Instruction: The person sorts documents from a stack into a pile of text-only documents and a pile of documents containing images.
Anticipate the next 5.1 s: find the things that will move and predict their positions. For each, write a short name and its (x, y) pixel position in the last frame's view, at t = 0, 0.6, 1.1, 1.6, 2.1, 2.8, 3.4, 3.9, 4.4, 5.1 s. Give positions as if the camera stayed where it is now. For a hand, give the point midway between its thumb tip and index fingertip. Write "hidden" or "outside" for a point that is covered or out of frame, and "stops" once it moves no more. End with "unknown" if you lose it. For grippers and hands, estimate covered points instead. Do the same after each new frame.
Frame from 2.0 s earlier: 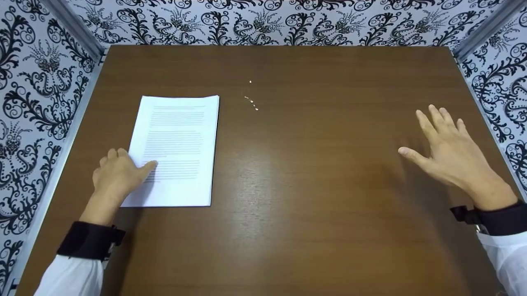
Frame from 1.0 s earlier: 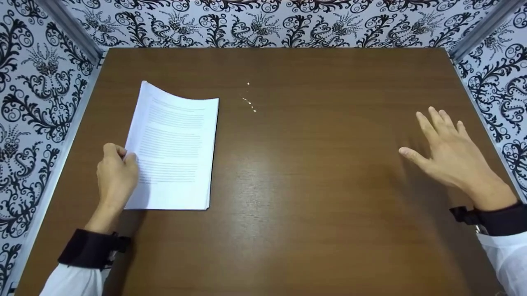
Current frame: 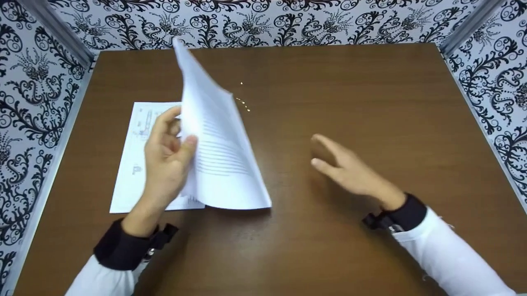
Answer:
stapled text document: (218, 140) (286, 114) (296, 119) (329, 115) (394, 115) (401, 131) stops
left hand: (193, 126) (240, 140) (270, 153) (280, 164) (237, 164) (204, 168) (153, 166) (130, 173) (141, 183) (138, 185)
right hand: (316, 150) (313, 145) (322, 147) (364, 136) (429, 127) (444, 140) (454, 135) (425, 155) stops

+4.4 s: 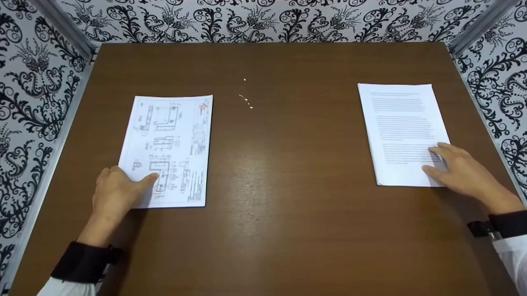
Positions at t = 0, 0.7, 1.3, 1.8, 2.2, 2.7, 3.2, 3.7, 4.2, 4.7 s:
technical drawing document: (166, 150) (166, 150) (165, 149) (166, 149) (167, 149) (169, 148) (168, 147) (171, 127) (216, 101) (278, 101)
left hand: (141, 179) (138, 181) (132, 179) (128, 178) (134, 181) (135, 177) (127, 170) (130, 157) (178, 140) (235, 138)
right hand: (430, 160) (430, 160) (430, 160) (429, 160) (430, 161) (429, 160) (429, 161) (430, 159) (395, 132) (334, 140)

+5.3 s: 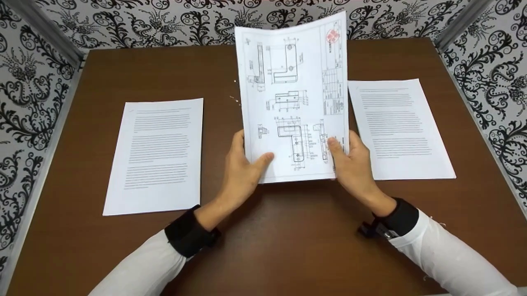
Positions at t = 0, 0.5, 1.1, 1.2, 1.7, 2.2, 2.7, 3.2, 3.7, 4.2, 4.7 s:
technical drawing document: (291, 107) (292, 129) stops
left hand: (264, 144) (266, 153) (258, 157) (259, 157) (259, 156) (272, 162) (284, 182) (271, 176) (180, 161) (129, 175) (133, 179)
right hand: (330, 139) (332, 148) (334, 148) (335, 147) (337, 148) (335, 153) (325, 168) (326, 170) unknown

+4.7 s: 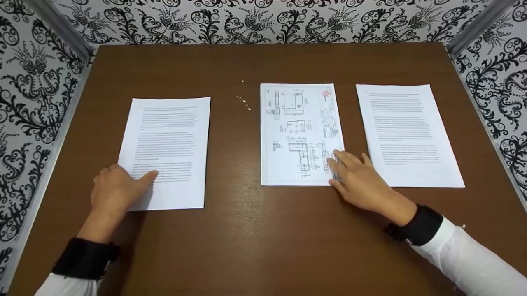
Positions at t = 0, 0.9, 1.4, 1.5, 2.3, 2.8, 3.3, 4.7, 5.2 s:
stapled text document: (163, 151) (160, 149) (172, 125) (183, 120) (289, 111) (297, 113) (309, 118) (419, 127) (413, 131)
left hand: (138, 176) (109, 164) (126, 156) (136, 153) (233, 143) (263, 150) (274, 155) (156, 163) (139, 173)
right hand: (331, 174) (331, 174) (331, 173) (331, 171) (331, 142) (331, 148) (340, 151) (460, 149) (455, 148)

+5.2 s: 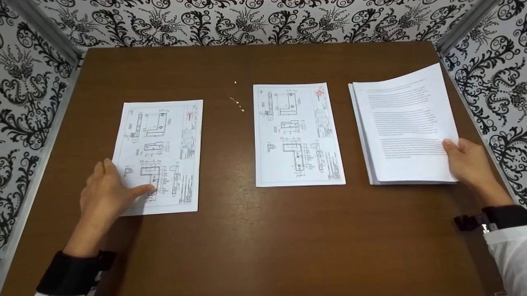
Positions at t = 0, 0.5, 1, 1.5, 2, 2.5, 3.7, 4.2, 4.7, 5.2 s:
technical drawing document: (154, 155) (154, 155) (154, 155) (153, 155) (152, 155) (152, 155) (246, 97) (286, 95) (308, 106) (301, 126)
left hand: (131, 177) (131, 186) (129, 190) (125, 189) (121, 188) (118, 187) (217, 144) (252, 141) (274, 144) (267, 159)
right hand: (446, 145) (442, 146) (443, 145) (448, 143) (434, 154) (428, 162) (364, 132) (343, 136) (345, 138) (342, 142)

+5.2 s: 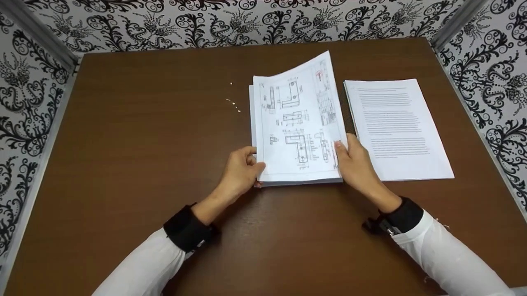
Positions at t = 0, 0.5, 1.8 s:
right hand: (338, 140) (333, 144) (338, 152)

